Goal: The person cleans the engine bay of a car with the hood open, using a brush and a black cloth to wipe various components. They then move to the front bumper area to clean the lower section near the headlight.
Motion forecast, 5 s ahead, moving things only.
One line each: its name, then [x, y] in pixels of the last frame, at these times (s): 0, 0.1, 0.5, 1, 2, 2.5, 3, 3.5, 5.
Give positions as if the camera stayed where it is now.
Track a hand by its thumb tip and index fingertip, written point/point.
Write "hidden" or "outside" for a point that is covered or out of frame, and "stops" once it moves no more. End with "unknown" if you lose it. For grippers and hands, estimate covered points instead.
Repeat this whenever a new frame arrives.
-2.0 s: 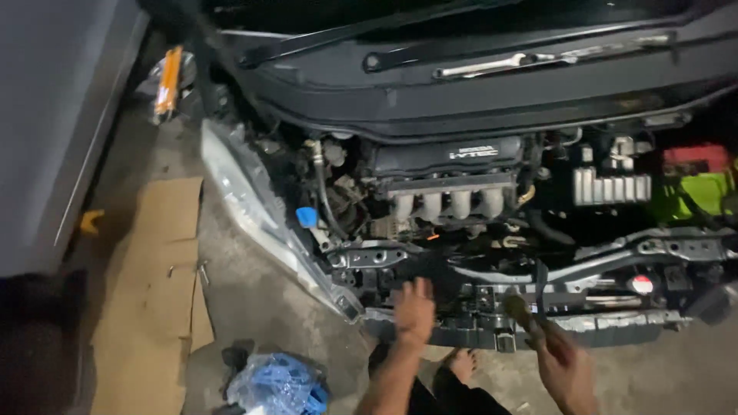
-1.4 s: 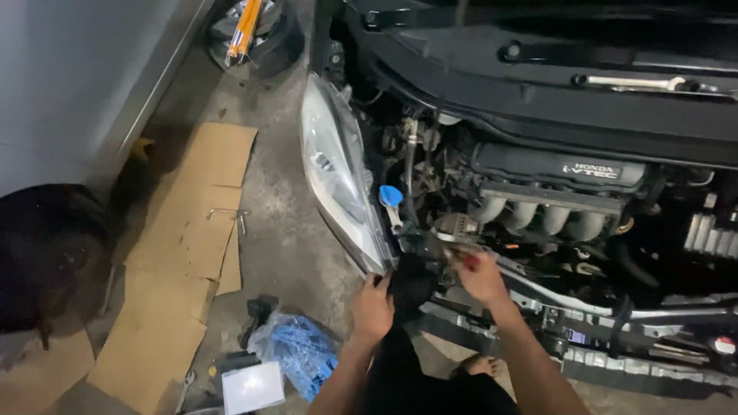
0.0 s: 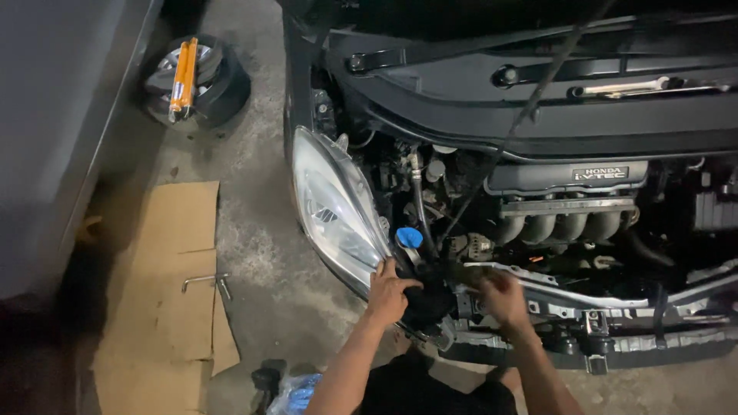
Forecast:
paintbrush with yellow and red handle: [473, 277] [472, 277] [463, 294] [458, 278] [470, 308] [498, 323] [528, 313] [513, 314] [583, 372]
black cloth: [427, 300] [426, 301] [425, 304] [423, 302] [424, 308] [426, 312] [427, 311] [429, 310] [485, 279]
left hand: [401, 294]/[421, 288] [401, 293]/[420, 290] [398, 290]/[415, 291] [396, 294]/[413, 291] [395, 293]/[415, 289] [399, 294]/[414, 290] [393, 291]/[414, 292] [397, 287]/[415, 288] [469, 295]/[479, 272]
right hand: [483, 282]/[484, 275] [479, 285]/[479, 282] [474, 308]/[472, 317] [463, 276]/[460, 279] [477, 335]/[474, 342] [491, 350]/[484, 325] [528, 338]/[535, 345] [511, 328]/[514, 340] [598, 374]/[590, 372]

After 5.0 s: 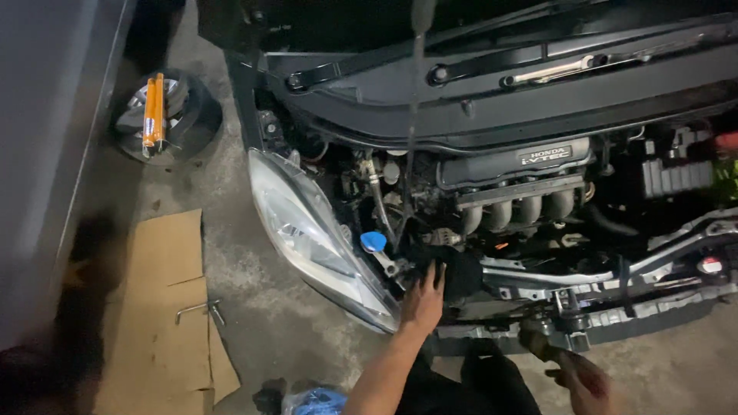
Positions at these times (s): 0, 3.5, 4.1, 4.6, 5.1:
paintbrush with yellow and red handle: [551, 353] hidden [387, 281] hidden hidden
black cloth: [450, 273] [428, 369] [283, 378] [268, 237] [258, 242]
left hand: [436, 291]/[444, 268] [421, 383]/[418, 381] [277, 398]/[271, 374] [266, 254]/[270, 237] [255, 230]/[267, 223]
right hand: [564, 353]/[558, 352] [532, 306]/[538, 311] [383, 282]/[391, 288] [368, 275]/[379, 262] unknown

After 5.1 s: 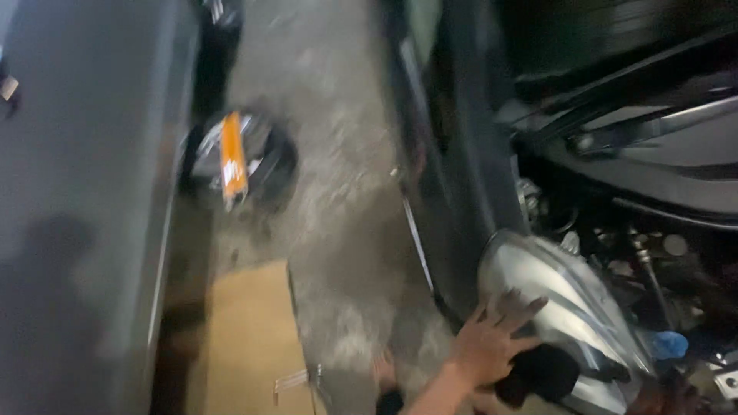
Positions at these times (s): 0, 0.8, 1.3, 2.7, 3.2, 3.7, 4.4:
paintbrush with yellow and red handle: hidden [671, 402] [649, 404] [457, 372] [453, 369] [464, 374] [463, 357]
black cloth: [540, 372] [519, 372] [491, 377] [432, 330] [438, 331] [442, 330] [439, 320]
left hand: [526, 352]/[542, 341] [507, 352]/[540, 346] [481, 359]/[502, 356] [421, 320]/[424, 309] [432, 328]/[432, 313] [433, 319]/[432, 302] [425, 305]/[431, 290]

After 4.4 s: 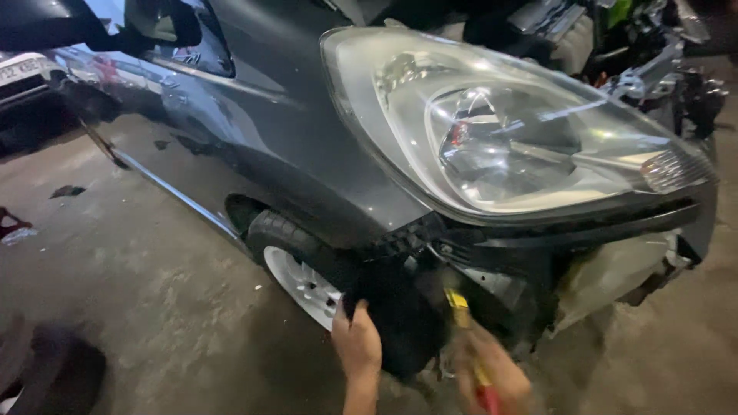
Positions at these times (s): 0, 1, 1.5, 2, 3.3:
paintbrush with yellow and red handle: [467, 337] [528, 323] [550, 341] [486, 344] [511, 373]
left hand: [359, 304]/[355, 289] [365, 302]/[369, 298] [400, 304]/[384, 296] [350, 302]/[337, 304] [379, 305]/[366, 291]
right hand: [465, 349]/[466, 329] [529, 330]/[538, 329] [537, 342]/[542, 334] [486, 367]/[487, 332] [504, 388]/[508, 397]

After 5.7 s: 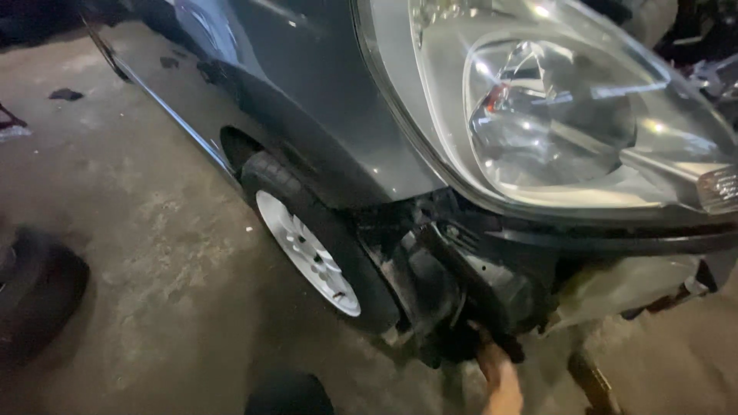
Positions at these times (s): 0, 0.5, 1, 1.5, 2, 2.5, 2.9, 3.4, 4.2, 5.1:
paintbrush with yellow and red handle: hidden hidden [584, 354] [420, 308] [434, 300] [470, 325] [475, 349] [459, 367] [477, 329] [462, 355]
black cloth: [464, 340] [418, 261] [470, 334] [364, 296] [354, 296] [356, 302] [364, 303] [366, 300] [371, 294] [377, 296]
left hand: [499, 403]/[488, 373] [439, 246]/[468, 251] [460, 307]/[435, 337] [332, 264]/[345, 272] [329, 275]/[332, 251] [349, 266]/[331, 314] [370, 276]/[348, 319] [373, 276]/[349, 322] [391, 287]/[368, 317] [392, 289]/[379, 303]

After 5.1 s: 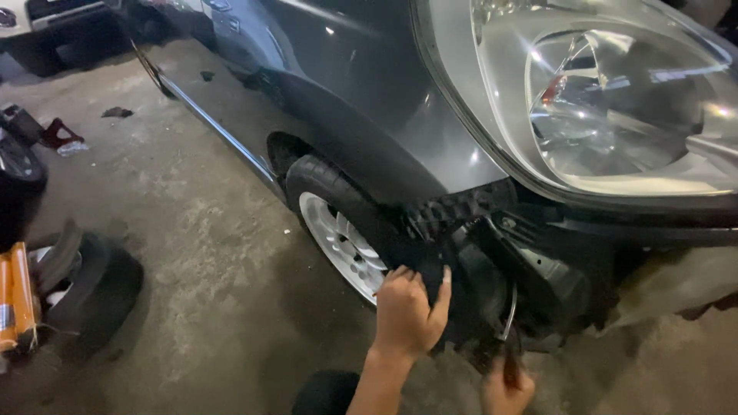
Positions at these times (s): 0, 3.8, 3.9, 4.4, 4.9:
paintbrush with yellow and red handle: [509, 352] hidden hidden hidden [682, 389]
black cloth: [432, 282] [470, 290] [467, 280] [477, 300] [526, 341]
left hand: [448, 275]/[434, 289] [494, 316]/[497, 296] [492, 321]/[488, 299] [478, 337]/[480, 311] [480, 328]/[478, 292]

